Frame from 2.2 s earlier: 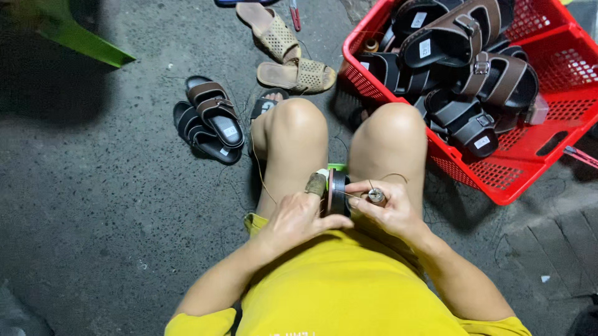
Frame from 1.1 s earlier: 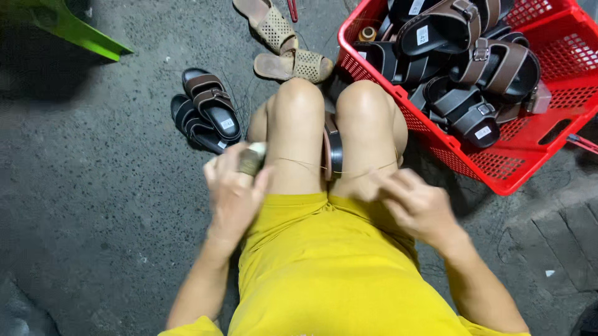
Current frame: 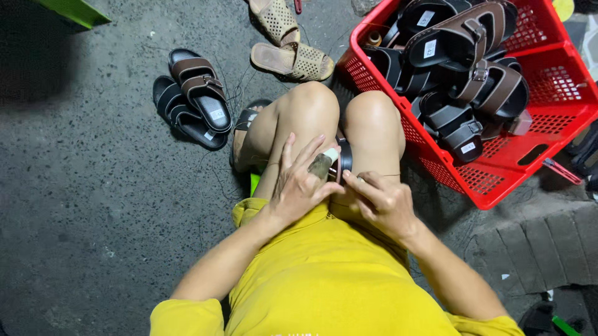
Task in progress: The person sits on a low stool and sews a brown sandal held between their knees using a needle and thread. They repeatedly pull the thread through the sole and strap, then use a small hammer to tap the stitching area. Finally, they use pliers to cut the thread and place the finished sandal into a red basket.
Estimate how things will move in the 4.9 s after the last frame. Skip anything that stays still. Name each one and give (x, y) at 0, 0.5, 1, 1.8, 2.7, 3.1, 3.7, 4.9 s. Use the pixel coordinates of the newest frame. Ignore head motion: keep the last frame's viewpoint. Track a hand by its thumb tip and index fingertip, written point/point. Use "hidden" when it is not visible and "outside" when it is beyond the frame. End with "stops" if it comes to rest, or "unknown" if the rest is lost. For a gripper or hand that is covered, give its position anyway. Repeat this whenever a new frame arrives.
wooden-handled stitching awl: (364, 183) (357, 197) (372, 193) (392, 204) (397, 214) (390, 205) (366, 174) (360, 202)
thin brown sewing thread: (385, 175) (385, 192) (336, 190) (335, 182) (318, 187) (332, 188) (313, 160) (325, 191)
left hand: (347, 194)/(338, 155) (323, 220)/(329, 215) (338, 196)/(333, 196) (344, 203)/(332, 205) (328, 210)/(319, 214) (301, 205)/(283, 208) (287, 66)/(285, 82) (312, 217)/(312, 207)
right hand: (357, 194)/(344, 178) (353, 202)/(339, 192) (370, 199)/(356, 188) (383, 208)/(376, 198) (396, 215)/(382, 206) (375, 211)/(378, 188) (357, 186)/(355, 167) (351, 211)/(339, 198)

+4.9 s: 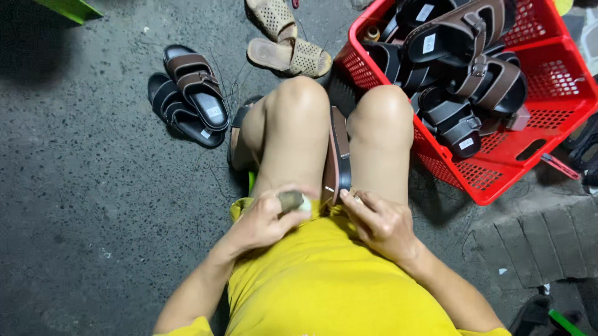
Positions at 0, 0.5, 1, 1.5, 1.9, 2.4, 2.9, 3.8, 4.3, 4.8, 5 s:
brown sandal with black sole: (337, 157) (343, 168) (352, 167) (352, 167) (352, 167) (352, 167) (352, 167) (352, 167) (352, 167) (347, 165) (343, 168)
wooden-handled stitching awl: (360, 200) (362, 206) (404, 216) (381, 213) (374, 209) (376, 209) (377, 211) (361, 199) (379, 203) (369, 196) (360, 201)
thin brown sewing thread: (325, 189) (330, 196) (361, 199) (360, 191) (329, 185) (326, 190) (322, 190) (307, 173) (333, 196) stops
left hand: (312, 216)/(313, 206) (331, 200)/(327, 197) (314, 193)/(312, 195) (329, 183)/(316, 189) (309, 179)/(302, 178) (299, 192)/(281, 198) (295, 197)/(280, 203) (272, 65)/(276, 88) (344, 212)/(338, 161) (354, 212)/(341, 168) (345, 214)/(329, 176)
right hand: (351, 209)/(339, 196) (358, 207)/(346, 201) (408, 232)/(394, 213) (375, 221)/(369, 209) (370, 215)/(364, 208) (369, 211)/(363, 207) (371, 214)/(360, 207) (350, 207)/(346, 194) (371, 208)/(355, 195) (364, 204)/(351, 195) (352, 211)/(343, 199)

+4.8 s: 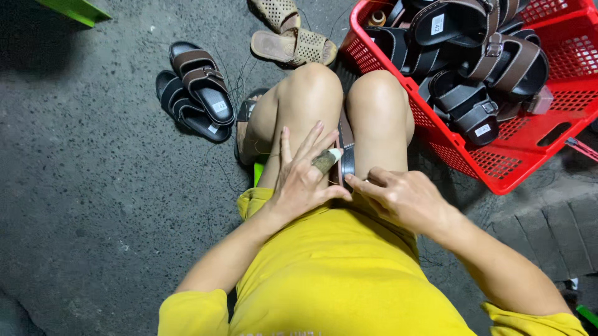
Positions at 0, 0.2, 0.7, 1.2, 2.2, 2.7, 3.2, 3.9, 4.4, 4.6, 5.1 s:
brown sandal with black sole: (345, 151) (340, 154) (337, 156) (355, 156) (355, 156) (355, 156) (355, 156) (357, 152) (361, 143) (361, 138) (369, 137)
wooden-handled stitching awl: (370, 184) (361, 189) (359, 206) (406, 208) (384, 209) (415, 196) (385, 221) (387, 201) (379, 196) (375, 192) (385, 192)
thin brown sewing thread: (336, 184) (336, 184) (326, 198) (353, 196) (353, 203) (334, 190) (350, 205) (333, 189) stops
left hand: (353, 201)/(341, 155) (344, 202)/(328, 163) (320, 221)/(321, 216) (338, 194)/(322, 192) (332, 216)/(319, 218) (310, 202)/(296, 210) (340, 142)/(337, 159) (341, 205)/(338, 160) (342, 210)/(344, 159) (341, 207)/(342, 158) (354, 210)/(349, 159)
right hand: (365, 192)/(351, 183) (353, 200)/(344, 188) (355, 209)/(340, 202) (405, 221)/(388, 205) (375, 214)/(374, 210) (392, 199)/(398, 179) (368, 234)/(366, 229) (378, 211)/(358, 196) (372, 207)/(354, 195) (370, 205)/(351, 193) (381, 204)/(358, 194)

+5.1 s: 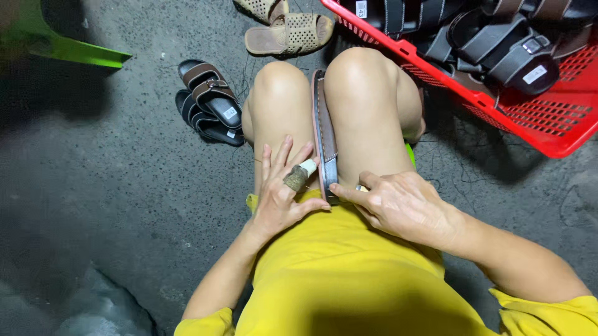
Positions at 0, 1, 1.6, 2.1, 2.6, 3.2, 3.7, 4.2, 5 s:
brown sandal with black sole: (325, 137) (300, 157) (307, 159) stops
wooden-handled stitching awl: (363, 189) (345, 206) (356, 231) (355, 214) (381, 232) (365, 220) (347, 211) (363, 206) (352, 216)
thin brown sewing thread: (312, 189) (316, 199) (314, 200) (332, 208) (316, 207) (328, 221) (283, 189) (310, 206) (309, 214)
left hand: (333, 211)/(320, 159) (310, 203)/(309, 202) (285, 177)/(271, 191) (316, 217)/(303, 223) (304, 222)/(289, 223) (279, 167)/(289, 188) (215, 86)/(225, 112) (325, 231)/(316, 166) (298, 237)/(295, 236)
right hand: (357, 203)/(335, 194) (339, 209)/(327, 204) (355, 234)/(337, 223) (351, 220)/(344, 209) (377, 229)/(366, 228) (359, 231)/(350, 226) (341, 219)/(330, 202) (356, 218)/(334, 205) (343, 225)/(331, 217)

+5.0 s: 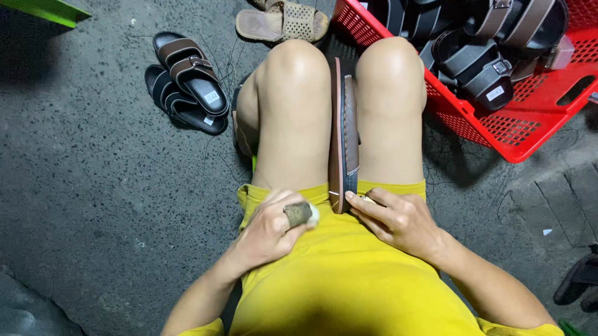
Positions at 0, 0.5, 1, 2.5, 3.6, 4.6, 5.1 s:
brown sandal with black sole: (344, 136) (337, 132) (345, 132) (344, 121) (345, 122) (352, 142) (352, 142)
wooden-handled stitching awl: (369, 201) (365, 190) (388, 192) (399, 200) (402, 192) (398, 205) (386, 215)
thin brown sewing thread: (329, 198) (328, 188) (339, 187) (362, 190) (369, 187) (347, 195) (356, 212)
left hand: (315, 221)/(311, 221) (329, 196)/(326, 191) (329, 190)/(306, 191) (343, 202)/(340, 164) (349, 190)/(337, 183) (315, 204)/(299, 203) (317, 215)/(321, 213)
right hand: (359, 211)/(347, 202) (358, 198)/(344, 189) (383, 202)/(357, 185) (410, 210)/(386, 192) (390, 198)/(381, 190) (381, 208)/(378, 186) (373, 216)/(367, 205)

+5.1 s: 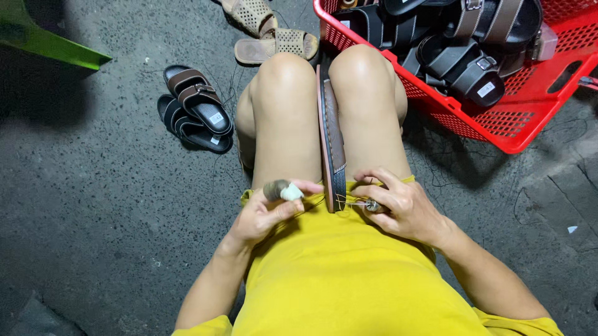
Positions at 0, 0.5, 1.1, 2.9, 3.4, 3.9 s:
brown sandal with black sole: (332, 141) (332, 141) (318, 131) hidden (320, 124) (330, 142)
wooden-handled stitching awl: (372, 205) (374, 210) (348, 184) (530, 21) stops
thin brown sewing thread: (338, 201) (310, 164) (278, 173) hidden hidden (279, 178)
red thread snips: (589, 83) (589, 83) (589, 83) (589, 83) (520, 118) (418, 170)
left hand: (300, 205)/(304, 203) (265, 76)/(275, 92) (216, 132)/(219, 139) unknown
right hand: (360, 207)/(353, 197) (354, 212)/(351, 214) (333, 197)/(332, 186) (571, 63)/outside outside (415, 178)/(414, 161)

